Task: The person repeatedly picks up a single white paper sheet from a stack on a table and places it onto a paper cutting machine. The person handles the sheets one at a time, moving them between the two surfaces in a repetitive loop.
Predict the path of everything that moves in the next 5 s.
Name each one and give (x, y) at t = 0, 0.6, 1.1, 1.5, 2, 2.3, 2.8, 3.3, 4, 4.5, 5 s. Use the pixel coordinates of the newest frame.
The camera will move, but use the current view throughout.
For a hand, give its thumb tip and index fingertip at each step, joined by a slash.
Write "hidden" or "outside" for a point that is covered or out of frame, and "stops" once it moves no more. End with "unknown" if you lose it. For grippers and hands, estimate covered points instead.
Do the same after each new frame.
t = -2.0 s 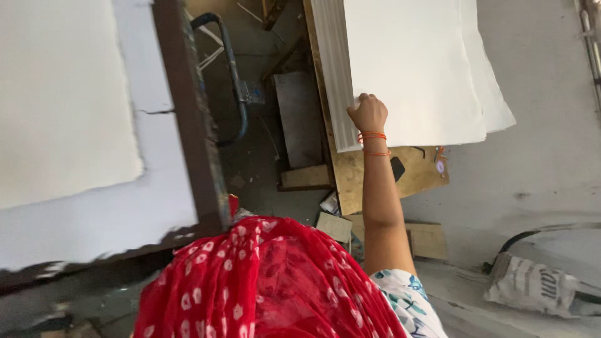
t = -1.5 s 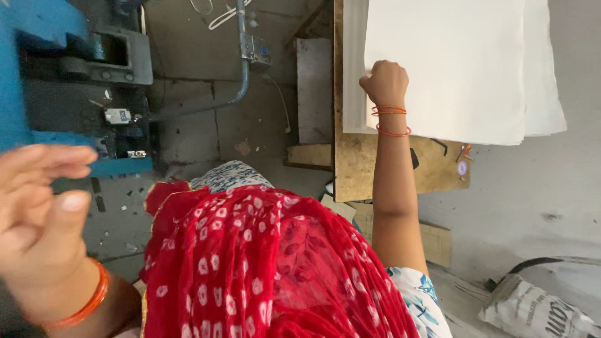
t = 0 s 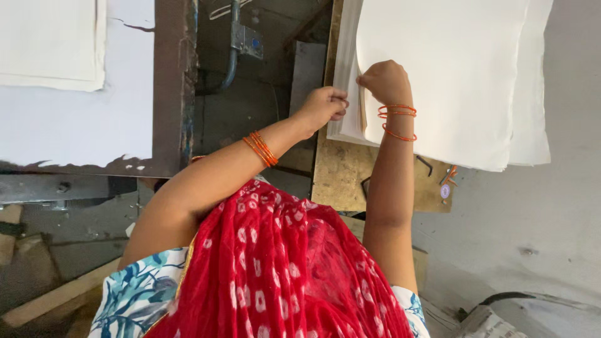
white paper sheet: (439, 61) (432, 59) (431, 54) (429, 53) (444, 60) (358, 40) (364, 38) outside outside outside hidden
white paper sheet: hidden hidden hidden hidden hidden (466, 52) (466, 52) (466, 52) (466, 52) (444, 39) (433, 83)
left hand: (344, 103)/(347, 97) (349, 109)/(351, 97) (353, 96)/(356, 96) (355, 102)/(344, 86) (356, 104)/(362, 78) (233, 98)/(236, 89) (232, 95)/(236, 83) outside outside unknown
right hand: (359, 79)/(367, 85) (358, 75)/(364, 78) (348, 74)/(359, 72) (343, 150)/(346, 149) (328, 143)/(347, 130) (392, 168)/(396, 161) (404, 174)/(411, 164) (360, 114)/(373, 92) (156, 56)/(163, 28) (326, 54)/(351, 50) (346, 80)/(365, 82)

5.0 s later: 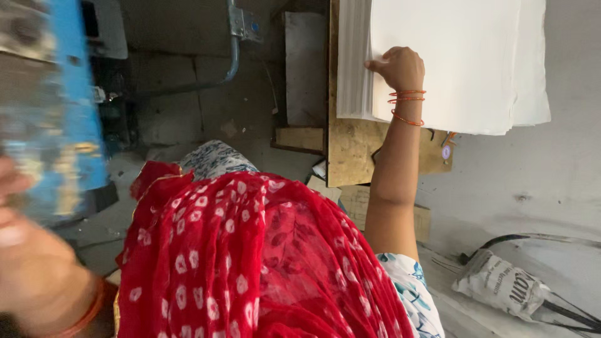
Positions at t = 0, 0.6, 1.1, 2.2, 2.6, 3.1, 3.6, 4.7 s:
white paper sheet: (443, 52) (437, 60) (433, 38) outside outside outside hidden hidden
white paper sheet: hidden hidden hidden (456, 28) (456, 28) outside (454, 35) (443, 50)
left hand: (87, 191)/(36, 159) (356, 104)/(357, 91) (371, 92)/(367, 77) (121, 9)/outside outside outside outside (381, 95)/(378, 89)
right hand: (367, 66)/(385, 65) (368, 63)/(387, 67) (408, 70)/(415, 58) (372, 104)/(379, 87) (191, 72)/(190, 57) (338, 44)/(350, 37) (380, 58)/(387, 54) (368, 62)/(379, 58)

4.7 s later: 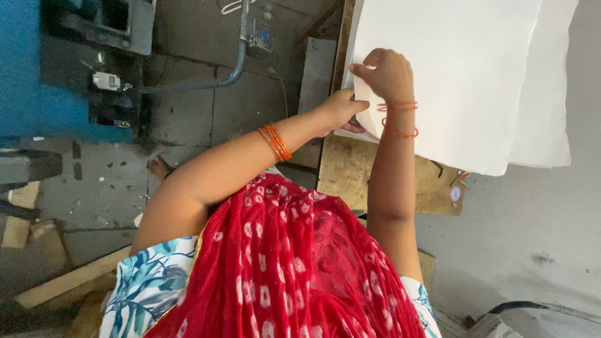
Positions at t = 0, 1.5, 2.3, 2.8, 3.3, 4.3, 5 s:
white paper sheet: (441, 66) outside hidden hidden hidden hidden hidden
white paper sheet: hidden (407, 10) (431, 25) (444, 61) (446, 68) (476, 47) outside
left hand: (367, 106)/(368, 101) outside unknown
right hand: (354, 67)/(368, 66) (149, 32)/(157, 5) (351, 75)/(366, 66) (370, 67)/(376, 72) (365, 66)/(373, 71) (373, 125)/(383, 105) (198, 28)/outside

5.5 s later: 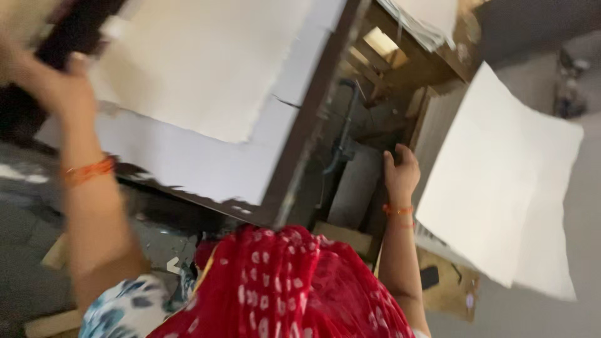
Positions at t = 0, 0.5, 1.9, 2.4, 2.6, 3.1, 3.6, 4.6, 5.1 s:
white paper sheet: (484, 178) (508, 178) (453, 158) (316, 62) (279, 25) (271, 28) (124, 1) stops
white paper sheet: hidden hidden (524, 171) (524, 171) (524, 171) (524, 171) (524, 171) (519, 187) (496, 167)
left hand: (92, 69)/(24, 46) (278, 154)/(277, 131) (364, 176)/(368, 155) (198, 82)/(207, 63) (169, 67)/(170, 59) (171, 48)/(150, 31) (79, 109)/(17, 79) (357, 214)/(367, 196) (395, 211)/(397, 202)
right hand: (381, 153)/(396, 143) (445, 182)/(449, 184) (454, 250)/(457, 241) (368, 145)/(374, 133) (337, 124)/(344, 113) (331, 127)/(327, 117) (203, 45)/(211, 33) (440, 182)/(454, 179) (537, 242)/(554, 253)

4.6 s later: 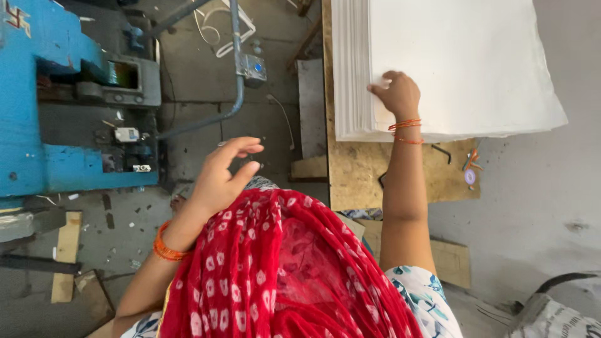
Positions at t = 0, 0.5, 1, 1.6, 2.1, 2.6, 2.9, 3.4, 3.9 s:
white paper sheet: (455, 56) (431, 45) (414, 19) (425, 27) (434, 42) (435, 66) (436, 66) (435, 73) (430, 61)
left hand: (253, 167)/(255, 143) (318, 142)/(321, 131) (352, 103)/(340, 89) (345, 116)/(348, 108) (353, 126)/(356, 112) (356, 133)/(363, 113) (348, 127)/(346, 109) (353, 119)/(361, 108) (363, 114)/(343, 97)
right hand: (371, 88)/(386, 79) (487, 110)/(509, 115) (492, 101)/(543, 106) (473, 110)/(513, 120) (340, 96)/(363, 92) (348, 92)/(372, 88) (357, 86)/(368, 92) (351, 89)/(366, 89) (343, 88)/(363, 86)

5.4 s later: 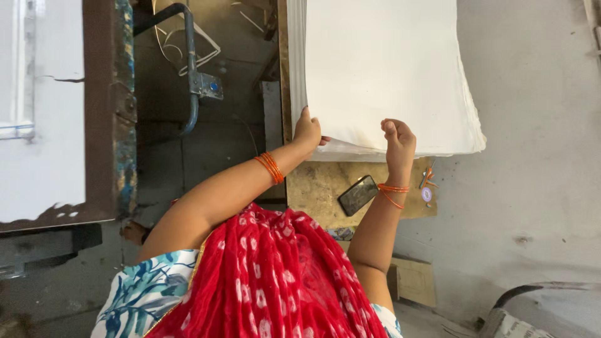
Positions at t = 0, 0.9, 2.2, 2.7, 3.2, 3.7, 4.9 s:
white paper sheet: (385, 66) (326, 79) outside outside outside hidden hidden
white paper sheet: hidden (348, 43) (348, 43) (348, 43) (361, 31) (386, 74) (377, 43)
left hand: (316, 118)/(310, 103) (225, 125)/(231, 121) outside outside outside unknown
right hand: (388, 120)/(384, 121) (400, 161)/(402, 155) (114, 71)/(120, 50) (93, 96)/(109, 76) (298, 80)/(315, 74) (327, 84)/(333, 87) (399, 113)/(398, 109)

